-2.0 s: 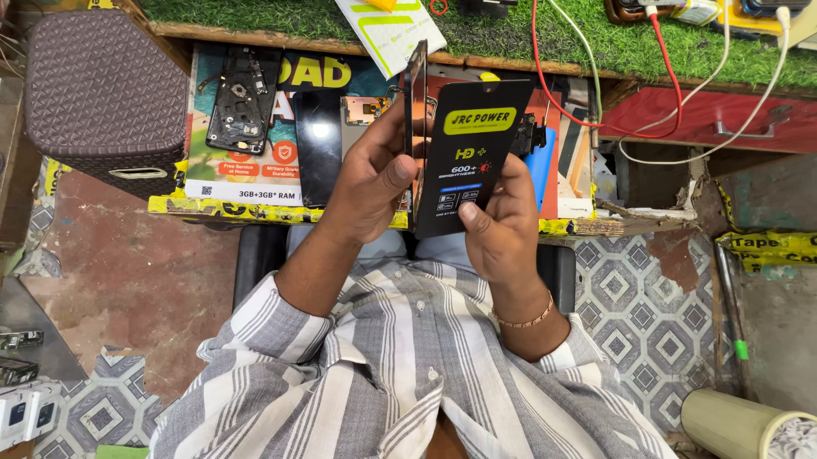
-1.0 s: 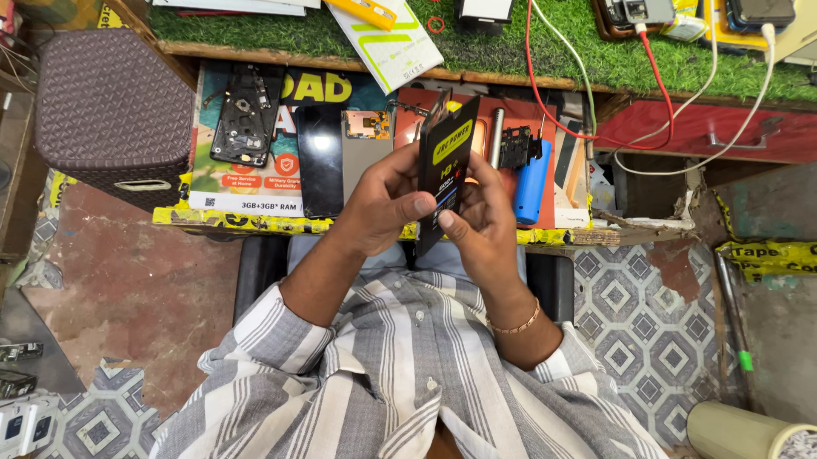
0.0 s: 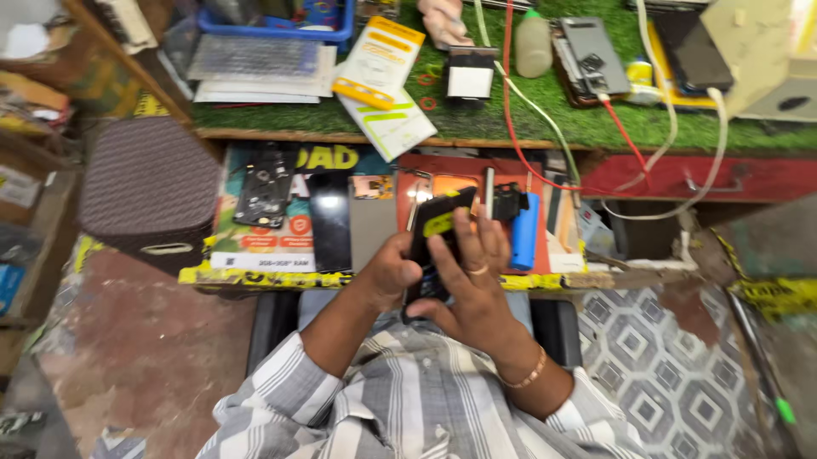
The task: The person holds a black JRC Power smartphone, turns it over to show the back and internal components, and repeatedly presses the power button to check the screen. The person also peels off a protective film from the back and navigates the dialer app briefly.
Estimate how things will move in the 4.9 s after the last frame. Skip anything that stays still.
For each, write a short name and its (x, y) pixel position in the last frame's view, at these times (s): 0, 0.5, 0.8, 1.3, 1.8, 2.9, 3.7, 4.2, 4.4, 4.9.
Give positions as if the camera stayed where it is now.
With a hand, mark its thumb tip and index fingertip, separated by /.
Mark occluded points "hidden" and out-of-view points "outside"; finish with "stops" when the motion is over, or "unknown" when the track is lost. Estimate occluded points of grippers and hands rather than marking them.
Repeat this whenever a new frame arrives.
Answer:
black JRC Power smartphone with open back: (434, 240) (434, 258) (432, 280) (451, 304) (450, 303) (416, 215) (437, 224) (448, 231) (450, 234) (447, 237)
left hand: (411, 270)/(457, 240) (396, 305)/(463, 250) (392, 343)/(465, 271) (419, 354)/(463, 290) (412, 353)/(458, 295) (381, 188)/(430, 196) (390, 188)/(444, 203) (405, 201)/(457, 198) (409, 204)/(462, 206) (410, 213)/(462, 222)
right hand: (408, 310)/(433, 236) (401, 325)/(422, 264) (399, 338)/(412, 296) (491, 301)/(467, 275) (489, 292)/(467, 276) (424, 272)/(426, 232) (442, 251)/(473, 234) (454, 249)/(487, 236) (453, 254)/(488, 240) (438, 263)/(451, 249)

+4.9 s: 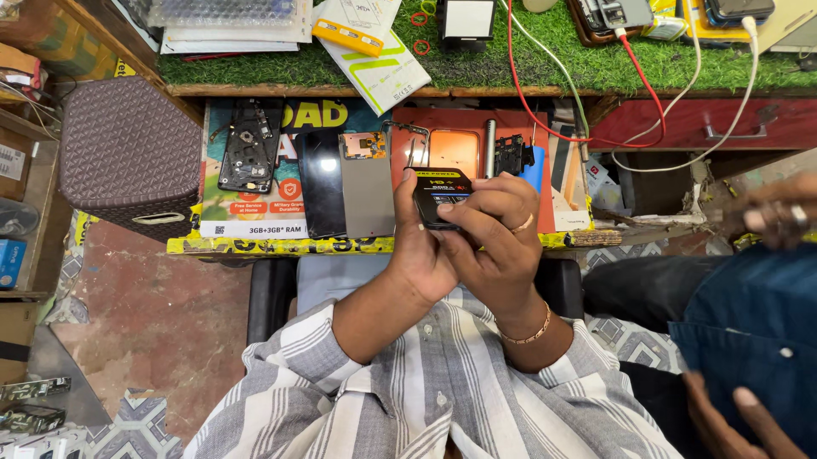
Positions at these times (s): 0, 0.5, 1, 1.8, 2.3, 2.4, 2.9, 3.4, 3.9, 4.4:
black JRC Power smartphone with open back: (443, 198) (435, 192) (424, 159) (412, 161) (409, 171) (406, 166) (404, 164) (391, 162) (388, 134) (390, 133)
left hand: (403, 172)/(460, 181) (388, 169)/(444, 173) (417, 176)/(399, 153) (413, 194)/(383, 162) (416, 200)/(382, 171) (412, 197)/(373, 165) (407, 188)/(371, 157) (417, 182)/(408, 151) (411, 164)/(419, 125) (423, 169)/(427, 132)
right hand: (433, 226)/(446, 211) (445, 224)/(455, 206) (494, 195)/(498, 176) (504, 199)/(497, 187) (499, 198)/(493, 184) (496, 195)/(486, 180) (489, 197)/(476, 188) (471, 199)/(455, 192) (474, 213)/(447, 187) (473, 209)/(450, 186)

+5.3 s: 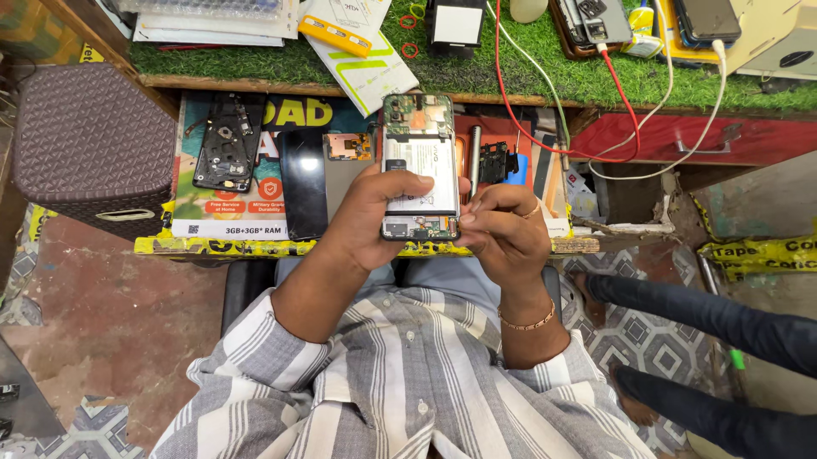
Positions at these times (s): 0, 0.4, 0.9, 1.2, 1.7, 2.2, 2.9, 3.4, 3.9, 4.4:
black JRC Power smartphone with open back: (420, 167) (423, 177) (425, 183) (424, 185) (424, 187) (424, 181) (443, 198) (455, 210) (462, 211) (452, 189)
left hand: (422, 183)/(447, 160) (426, 191)/(450, 169) (427, 193)/(457, 172) (427, 193)/(455, 167) (424, 197)/(449, 165) (427, 194)/(455, 172) (447, 231)/(462, 200) (452, 250)/(460, 221) (456, 253)/(458, 230) (444, 206)/(460, 179)
right hand: (452, 243)/(466, 220) (451, 253)/(453, 233) (446, 253)/(451, 235) (443, 251)/(452, 233) (444, 253)/(452, 236) (446, 242)/(454, 234) (517, 187)/(500, 141) (496, 197)/(492, 157) (492, 196)/(496, 159) (459, 193)/(485, 172)

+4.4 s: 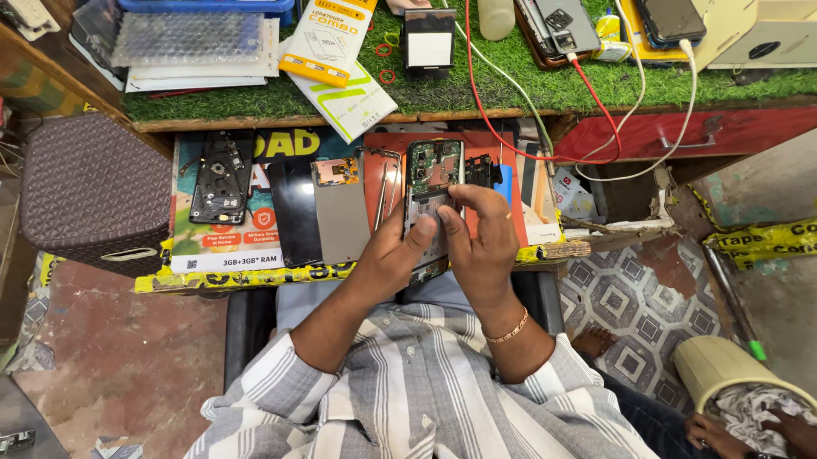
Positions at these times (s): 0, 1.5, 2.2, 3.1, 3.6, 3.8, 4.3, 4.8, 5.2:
left hand: (425, 224)/(441, 196) (421, 242)/(415, 165) (439, 256)/(420, 170) (443, 259)/(419, 168) (444, 260)/(418, 170) (444, 259)/(418, 169) (444, 259)/(417, 169) (443, 254)/(417, 169) (443, 249)/(415, 164)
right hand: (440, 209)/(463, 187) (422, 259)/(435, 201) (446, 251)/(453, 224) (447, 253)/(458, 227) (447, 253)/(457, 228) (448, 253)/(458, 228) (447, 252)/(458, 224) (447, 248)/(455, 223) (445, 246)/(453, 217)

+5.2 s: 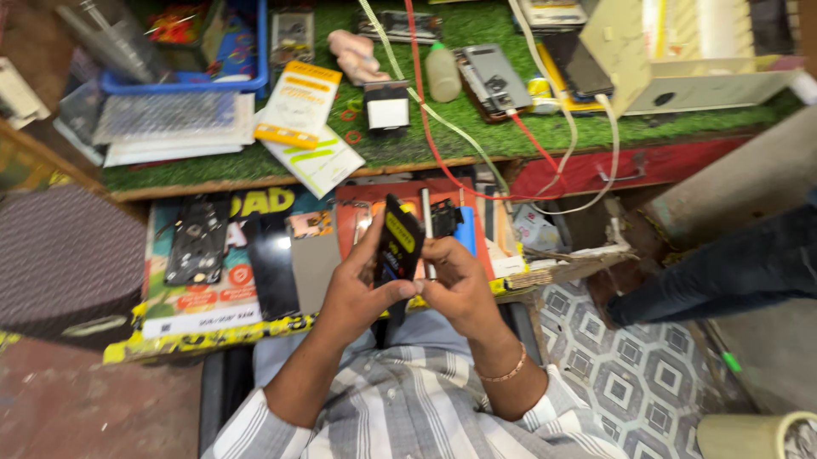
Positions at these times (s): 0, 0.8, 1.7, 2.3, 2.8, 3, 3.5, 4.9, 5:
black JRC Power smartphone with open back: (398, 252) (400, 260) (389, 263) (388, 243) (379, 249) stops
left hand: (414, 287)/(383, 212) (411, 284)/(380, 214) (388, 265)/(369, 212) (383, 251)/(359, 195) (373, 253)/(349, 198) (371, 256)/(347, 202) stops
right hand: (416, 285)/(420, 257) (415, 288)/(421, 257) (414, 285)/(405, 250) (395, 266)/(414, 206) (389, 260)/(393, 213) (387, 261)/(387, 218) (389, 261)/(384, 226) stops

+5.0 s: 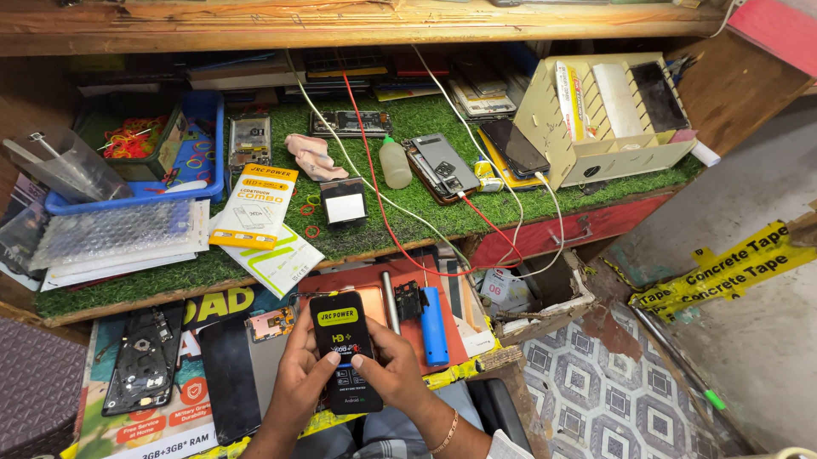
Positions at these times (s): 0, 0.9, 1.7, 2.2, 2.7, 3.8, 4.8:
black JRC Power smartphone with open back: (346, 352) (347, 350) (349, 279) (346, 284) (340, 291) (332, 298) (331, 297)
left hand: (335, 354)/(315, 301) (331, 351)/(317, 300) (333, 292)/(315, 226) (331, 293)/(317, 236) (324, 290)/(314, 236) (323, 282)/(331, 259) (322, 287)/(333, 265)
right hand: (355, 358)/(344, 322) (359, 354)/(349, 319) (363, 281)/(343, 238) (357, 282)/(346, 246) (356, 288)/(346, 250) (342, 292)/(328, 254) (341, 291)/(331, 251)

